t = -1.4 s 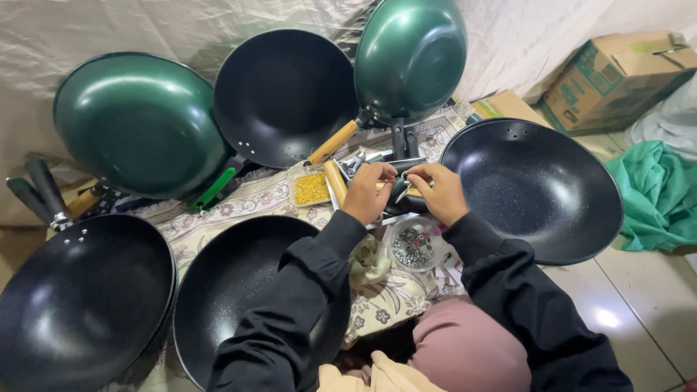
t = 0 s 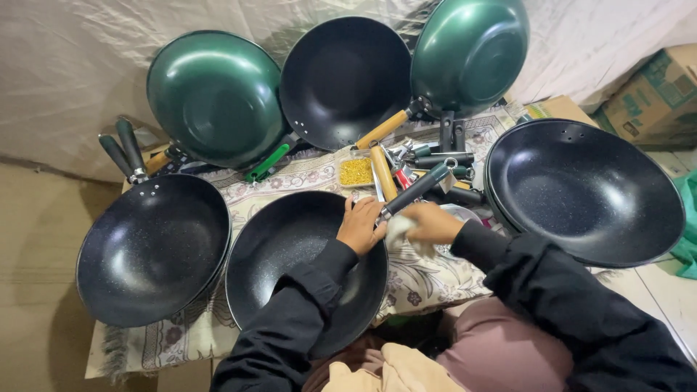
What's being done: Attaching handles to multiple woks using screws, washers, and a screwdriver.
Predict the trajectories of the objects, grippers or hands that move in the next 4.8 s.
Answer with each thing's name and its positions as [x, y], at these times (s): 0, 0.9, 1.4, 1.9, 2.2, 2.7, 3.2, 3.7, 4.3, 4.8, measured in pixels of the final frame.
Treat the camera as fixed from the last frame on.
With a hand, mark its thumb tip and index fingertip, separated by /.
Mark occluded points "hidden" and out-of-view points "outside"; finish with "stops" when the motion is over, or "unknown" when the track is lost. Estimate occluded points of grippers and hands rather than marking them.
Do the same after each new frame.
crumpled whitish cloth: [401, 230] [441, 174] [385, 210] [420, 183] [378, 205] [362, 215] [373, 234] [381, 253] [322, 214] [314, 250]
left hand: [386, 224]/[385, 204] [385, 223]/[384, 206] [386, 223]/[381, 212] [386, 223]/[384, 207] [385, 220]/[379, 213] [361, 231]/[358, 183] [376, 246]/[374, 218] [383, 267]/[378, 250] [319, 226]/[316, 213] [315, 263]/[323, 240]
right hand: [411, 238]/[402, 224] [450, 165]/[443, 159] [399, 209]/[387, 205] [433, 184]/[421, 176] [396, 205]/[386, 200] [384, 227]/[359, 205] [402, 211]/[386, 204] [402, 217]/[392, 200] [408, 220]/[393, 203] [410, 221]/[396, 205]

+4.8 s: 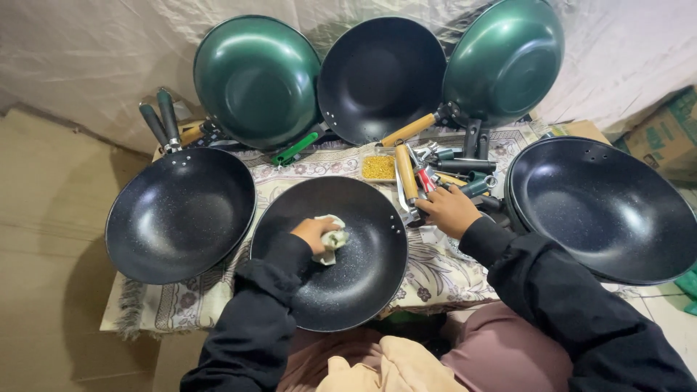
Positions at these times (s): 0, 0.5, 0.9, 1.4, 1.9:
crumpled whitish cloth: [331, 237] [368, 243] [373, 239] [387, 217] [346, 210]
left hand: [331, 250]/[341, 230] [362, 249]/[378, 237] [361, 250]/[382, 236] [387, 218]/[398, 210] [341, 213]/[350, 205]

